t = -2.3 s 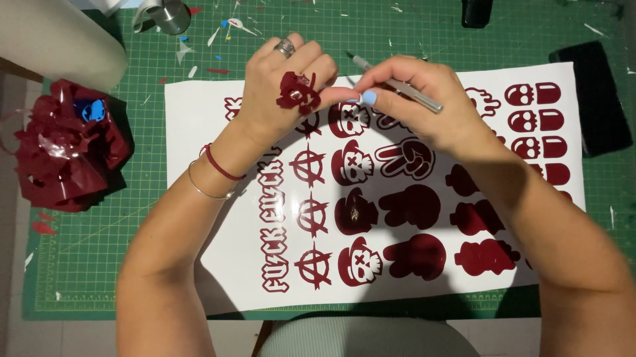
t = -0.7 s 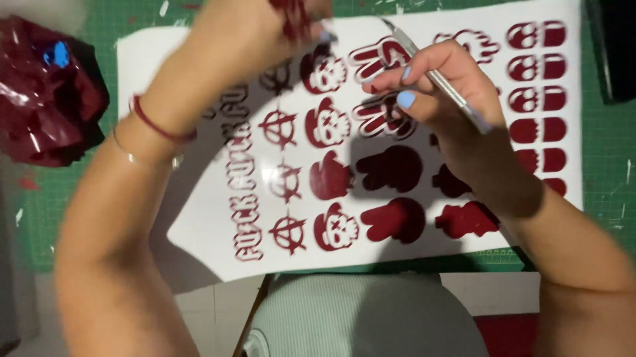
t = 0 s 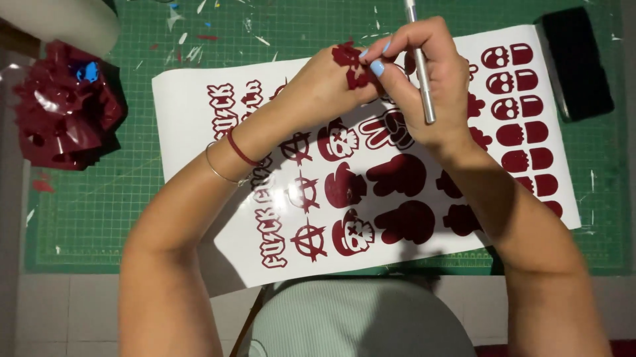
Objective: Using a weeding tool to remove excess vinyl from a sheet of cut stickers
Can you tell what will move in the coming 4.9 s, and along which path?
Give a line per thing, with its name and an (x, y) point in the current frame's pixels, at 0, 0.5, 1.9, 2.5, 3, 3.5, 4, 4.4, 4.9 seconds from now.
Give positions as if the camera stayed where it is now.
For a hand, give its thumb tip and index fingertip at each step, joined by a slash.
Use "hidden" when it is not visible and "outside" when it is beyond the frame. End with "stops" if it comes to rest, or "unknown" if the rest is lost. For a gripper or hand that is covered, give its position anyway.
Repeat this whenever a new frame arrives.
silver craft knife: (419, 58) (412, 60) (411, 81) (371, 90) (435, 165) (417, 228) (393, 224) (391, 220) (386, 222)
clump of dark red vinyl scraps: (351, 64) (291, 63) (287, 94) (325, 96) (282, 192) (269, 209) (266, 205) (281, 217) (301, 217)
left hand: (375, 87)/(350, 88) (361, 71)/(376, 52) (355, 101)/(369, 80) (349, 123)/(354, 116) (323, 203)/(313, 151) (312, 218)/(305, 164) (308, 212)/(303, 164) (304, 196)/(318, 173) (319, 190)/(332, 179)
right hand: (377, 58)/(392, 51) (385, 73)/(378, 59) (382, 97)/(376, 99) (358, 113)/(344, 105) (419, 172)/(411, 166) (401, 247)/(389, 214) (385, 231)/(376, 226) (384, 218)/(374, 221) (384, 221)/(370, 219)

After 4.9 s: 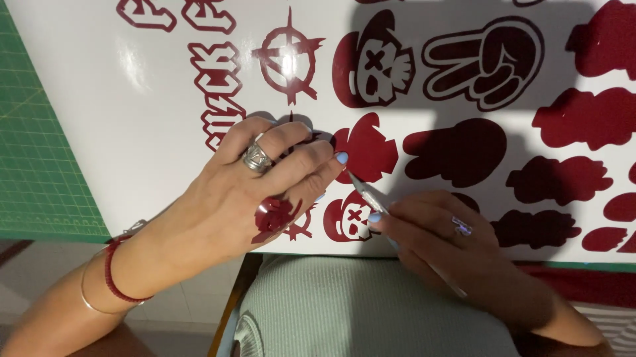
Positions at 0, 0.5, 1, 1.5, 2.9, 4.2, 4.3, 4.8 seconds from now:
silver craft knife: (402, 230) (403, 230) (404, 232) (409, 240) (429, 242) (421, 236) (426, 237) (440, 239)
clump of dark red vinyl scraps: (274, 217) (277, 211) (272, 203) (277, 206) (268, 235) (273, 228) stops
left hand: (312, 171)/(339, 156) (330, 168)/(336, 161) (330, 162)/(343, 155) (329, 151)/(342, 169) (305, 188)/(331, 173) (329, 176)/(344, 165) (330, 179)/(343, 165) (314, 181)/(338, 170)
right hand: (401, 223)/(381, 220) (391, 224)/(380, 221) (402, 216)/(380, 219) (404, 248)/(381, 231) (417, 247)/(406, 236) (415, 236)/(402, 223) (416, 238)/(403, 226) (436, 231)/(414, 228)

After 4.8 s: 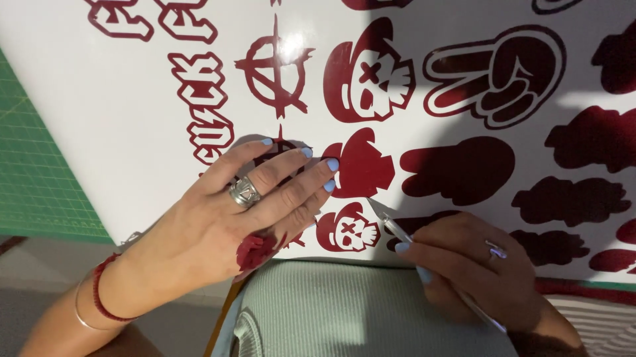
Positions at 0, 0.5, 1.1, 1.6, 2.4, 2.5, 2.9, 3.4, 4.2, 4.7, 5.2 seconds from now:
clump of dark red vinyl scraps: (256, 251) (258, 258) (295, 256) (301, 247) (323, 218) (320, 215) (310, 202) (307, 195) (300, 190) (268, 175) (262, 169)
small dark red skull-face vinyl cutout: (370, 168) (370, 168) (370, 168) (370, 168) (380, 172) (379, 172) (374, 172) (374, 173) (373, 172) (357, 165) (355, 161)
left hand: (302, 203)/(327, 191) (300, 207)/(329, 193) (329, 203)/(356, 184) (339, 199)/(365, 190) (360, 176)/(352, 189) (361, 173)/(351, 188) (356, 187)/(345, 188) (344, 177)/(333, 194) (350, 176)/(343, 187) (325, 167)/(325, 178) (325, 163)/(323, 172)
right hand: (430, 255)/(408, 249) (436, 248)/(411, 247) (442, 250)/(413, 249) (433, 251)/(408, 243) (430, 252)/(410, 243) (431, 245)/(408, 242) (424, 246)/(405, 239) (418, 251)/(401, 242) (431, 247)/(406, 242) (432, 239)/(404, 241) (421, 248)/(403, 244)

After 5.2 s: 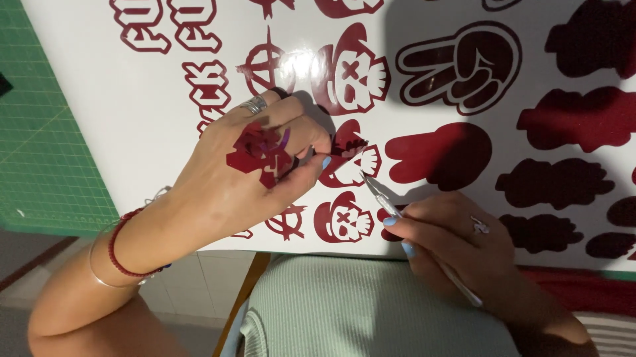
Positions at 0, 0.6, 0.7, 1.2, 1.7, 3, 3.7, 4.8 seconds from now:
silver craft knife: (419, 238) (410, 234) (408, 233) (401, 228) (405, 231) (407, 238) stops
clump of dark red vinyl scraps: (259, 152) (262, 165) (263, 166) (266, 151) (277, 148) (283, 154) (265, 143) (241, 142)
small dark red skull-face vinyl cutout: (346, 149) (345, 160) (346, 161) (347, 153) (343, 155) (341, 158) (336, 151) (325, 157)
left hand: (315, 146)/(313, 154) (313, 159)/(329, 147) (316, 160)/(330, 149) (343, 157)/(325, 153) (334, 156)/(323, 156) (337, 159)/(325, 160) (323, 157)/(335, 139) (309, 153)/(322, 152)
right hand: (411, 227)/(393, 224) (423, 222)/(384, 213) (413, 226)/(384, 213) (402, 232)/(381, 215) (408, 234)/(383, 220) (425, 226)/(384, 223) stops

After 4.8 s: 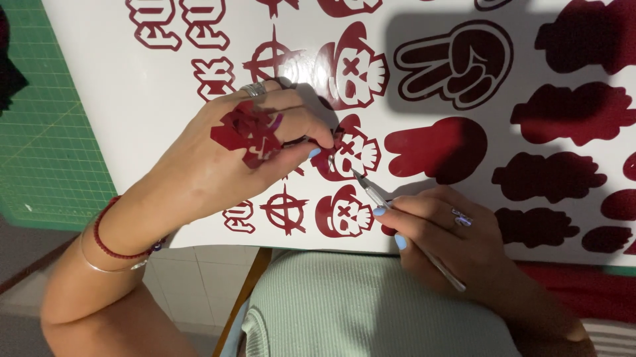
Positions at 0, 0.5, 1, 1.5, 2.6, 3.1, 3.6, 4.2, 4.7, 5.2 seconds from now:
silver craft knife: (407, 229) (409, 230) (455, 233) (486, 234) (511, 259) (349, 309) (569, 293) (554, 294) (545, 283) (551, 282)
clump of dark red vinyl scraps: (247, 132) (220, 138) (239, 243) (281, 296) (312, 303) (333, 277) (325, 251) (333, 275) (371, 278) (368, 265)
small dark red skull-face vinyl cutout: (327, 148) (313, 150) (341, 231) (396, 237) (425, 257) (350, 266) hidden hidden hidden hidden
left hand: (312, 144)/(325, 142) (298, 150)/(313, 146) (329, 237)/(329, 212) (377, 290)/(365, 246) (361, 337)/(373, 247) (398, 258)/(419, 236) (386, 251)/(383, 189) (394, 235)/(409, 208) (428, 221)/(442, 222) (423, 210)/(437, 214)
right hand: (425, 218)/(385, 215) (421, 221)/(385, 218) (439, 267)/(415, 233) (433, 241)/(441, 270) (448, 264)/(473, 284) (354, 313)/(343, 308) outside/(546, 270) (555, 301)/(526, 285) (536, 287)/(519, 275) (537, 280)/(526, 277)

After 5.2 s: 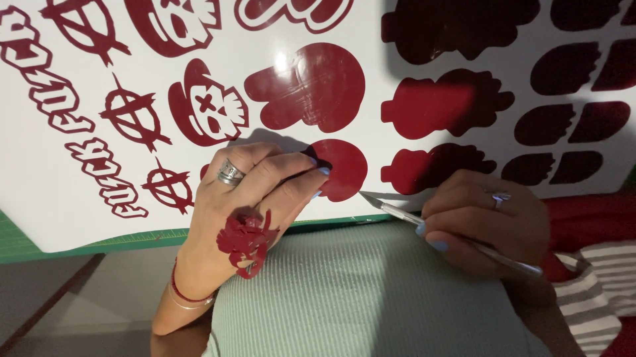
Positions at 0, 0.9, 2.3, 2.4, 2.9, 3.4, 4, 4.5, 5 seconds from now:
clump of dark red vinyl scraps: (246, 240) (265, 247) (277, 248) (280, 248) (284, 249) (278, 247) stops
left hand: (313, 170)/(322, 172) (323, 170)/(341, 176) (339, 180)/(351, 178) (340, 185)/(357, 177) (341, 186)/(356, 178) (343, 195)/(355, 179) (345, 195)/(355, 178) (348, 197)/(350, 181) (342, 178)/(354, 173)
right hand: (429, 232)/(426, 229) (442, 224)/(432, 223) (440, 223)/(427, 223) (438, 223)/(426, 222) (431, 222)/(424, 220) (435, 221)/(425, 221) (437, 224)/(424, 221) (431, 224)/(420, 219) (423, 230)/(418, 223)

